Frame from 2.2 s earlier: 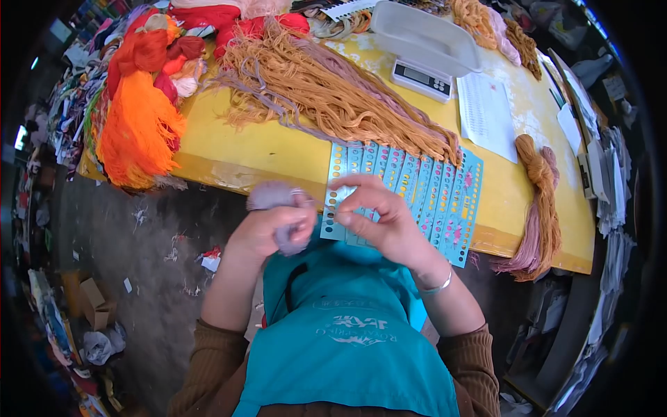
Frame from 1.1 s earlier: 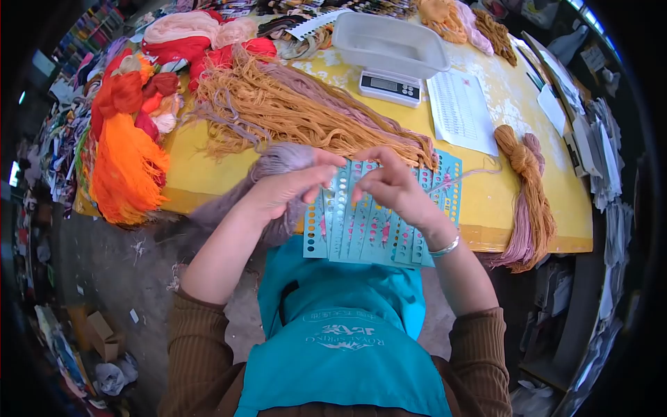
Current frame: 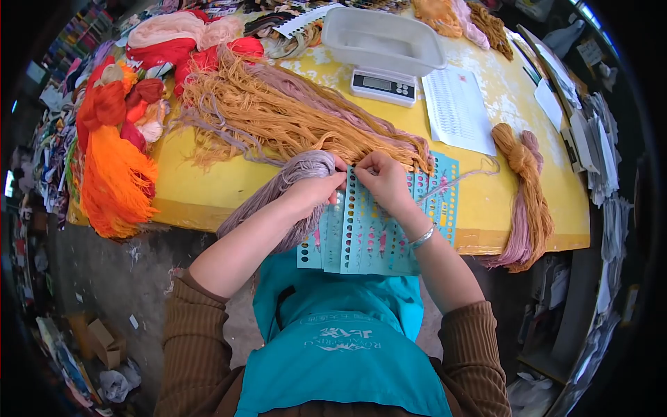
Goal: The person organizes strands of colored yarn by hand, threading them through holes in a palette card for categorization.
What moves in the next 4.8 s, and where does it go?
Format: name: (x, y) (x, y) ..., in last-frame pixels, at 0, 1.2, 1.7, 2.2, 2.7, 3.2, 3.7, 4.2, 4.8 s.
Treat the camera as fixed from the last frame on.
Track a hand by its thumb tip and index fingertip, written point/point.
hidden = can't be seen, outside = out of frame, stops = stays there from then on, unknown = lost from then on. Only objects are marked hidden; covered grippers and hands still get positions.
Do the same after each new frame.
lavender yarn bundle: (290, 177) (282, 190) (230, 165) (282, 200) (283, 207) (280, 210) (267, 194) (264, 190) (264, 189)
lavender yarn strand: (436, 190) (427, 188) (290, 145) (255, 137) (255, 137) (255, 137) hidden hidden hidden
left hand: (347, 174)/(348, 172) (323, 145)/(313, 154) (222, 89)/(238, 89) (299, 156)/(336, 153) (298, 166)/(335, 158) (297, 171)/(332, 163) (308, 190)/(321, 164) (298, 190)/(317, 166) (303, 192)/(316, 165)
right hand: (360, 172)/(363, 170) (354, 166)/(358, 166) (357, 175)/(357, 167) (316, 179)/(311, 178) (317, 185)/(316, 187) (323, 187)/(323, 186) (324, 194)/(328, 195) stops

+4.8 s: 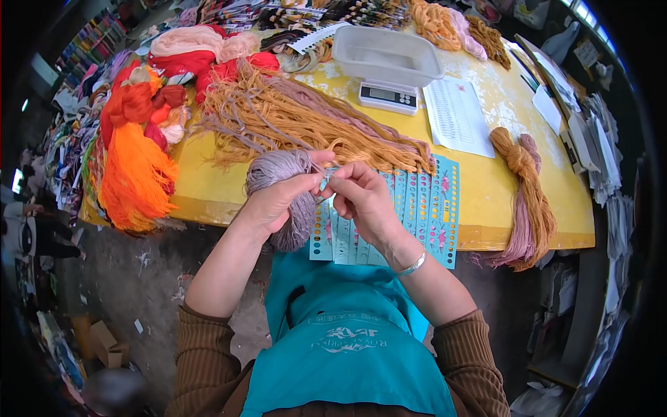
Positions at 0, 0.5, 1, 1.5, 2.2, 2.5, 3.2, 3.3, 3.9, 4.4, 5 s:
lavender yarn bundle: (283, 175) (283, 175) (282, 177) (216, 202) (240, 165) (309, 173) (309, 172) (311, 175) (315, 175) (315, 173) (239, 174)
lavender yarn strand: hidden hidden (328, 174) (289, 176) (388, 147) (456, 178) (450, 182) (449, 183) (451, 184) (453, 183) (301, 137)
left hand: (319, 177)/(329, 157) (319, 178)/(329, 158) (318, 181)/(330, 167) (161, 158)/(162, 159) (288, 134)/(294, 135) (368, 175)/(366, 180) (360, 168)/(362, 174) (363, 174)/(366, 176) (365, 172)/(365, 177) (371, 170)/(366, 187) (231, 93)/(229, 98)
right hand: (334, 180)/(336, 180) (331, 181)/(333, 182) (340, 173)/(343, 174) (391, 136)/(389, 146) (465, 155)/(460, 142) (378, 184)/(373, 163) (380, 174)/(382, 174) (380, 175)/(381, 174) (375, 174)/(377, 174) (372, 162)/(375, 170) (376, 174)/(377, 170)

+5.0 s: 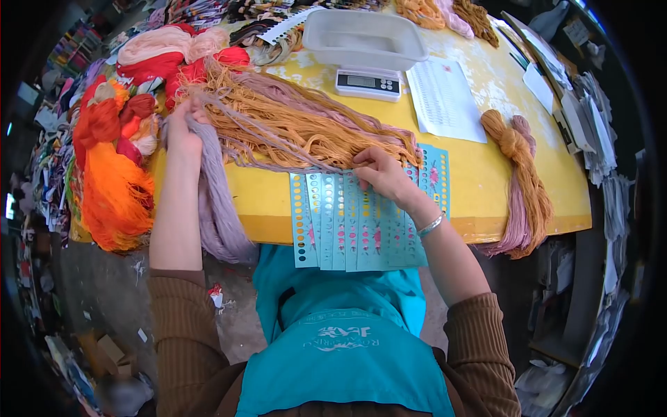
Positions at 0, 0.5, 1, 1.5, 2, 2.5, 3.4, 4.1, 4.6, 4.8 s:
lavender yarn bundle: (214, 182) (282, 192) (274, 200) (266, 191) (265, 189) (194, 222) (290, 183) (295, 185) (296, 181) (294, 176)
lavender yarn strand: (273, 138) (250, 141) (250, 141) (250, 141) (250, 141) (250, 141) hidden hidden hidden hidden
lavender yarn strand: hidden hidden hidden (314, 180) (316, 185) (379, 198) (460, 169) stops
left hand: (196, 98)/(194, 104) (286, 140)/(324, 138) (306, 184)/(332, 161) (298, 178)/(321, 166) (306, 187)/(319, 168) (121, 171)/(123, 181) (364, 175)/(362, 178) (366, 180)/(367, 177) (363, 176)/(364, 179) (354, 173)/(353, 177)
right hand: (358, 172)/(358, 166) (326, 172)/(325, 169) (313, 189)/(312, 191) (327, 187)/(327, 187) (333, 181)/(332, 185) (528, 138)/(528, 150) (371, 185)/(368, 170) (376, 170)/(378, 169) (373, 173)/(375, 172) (370, 174)/(372, 173)

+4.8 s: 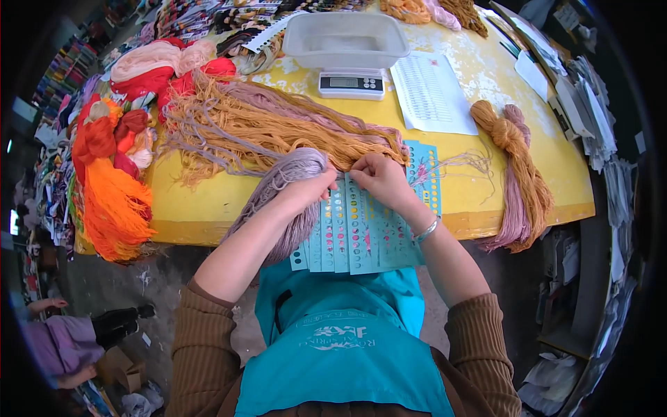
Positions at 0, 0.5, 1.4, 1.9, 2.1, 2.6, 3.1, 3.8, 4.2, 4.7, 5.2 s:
lavender yarn bundle: (279, 181) (285, 183) (221, 201) (241, 211) (244, 208) (222, 220) (199, 239) (146, 221) (176, 197) (301, 167) (295, 170)
lavender yarn strand: hidden hidden hidden hidden (280, 179) (285, 192) (282, 198) (483, 201) (487, 203) (482, 202) (479, 199)
left hand: (338, 174)/(338, 179) (351, 176)/(346, 193) (220, 147)/(246, 137) (252, 179)/(288, 163) (260, 176)/(288, 161) (216, 170)/(234, 171) (172, 167)/(191, 166) (83, 174)/(88, 152) (121, 112)/(134, 92) (369, 164)/(374, 159) (362, 159)/(365, 168)
right hand: (354, 175)/(358, 173) (352, 159)/(356, 166) (343, 170)/(343, 166) (290, 181)/(293, 186) (301, 175)/(303, 179) (336, 152)/(334, 162) (371, 144)/(364, 148) unknown

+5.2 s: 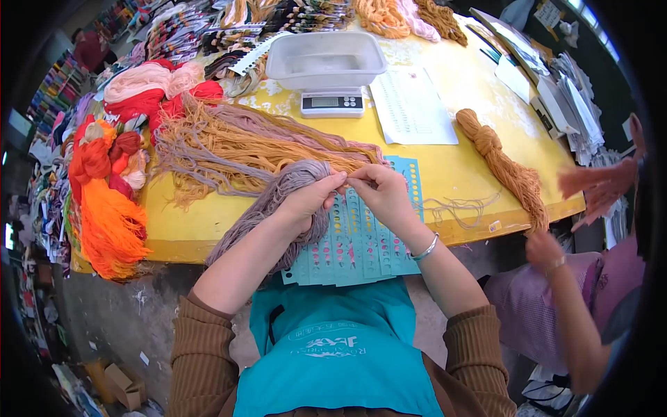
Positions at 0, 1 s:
left hand: (342, 176)/(345, 184) (348, 194)/(351, 204)

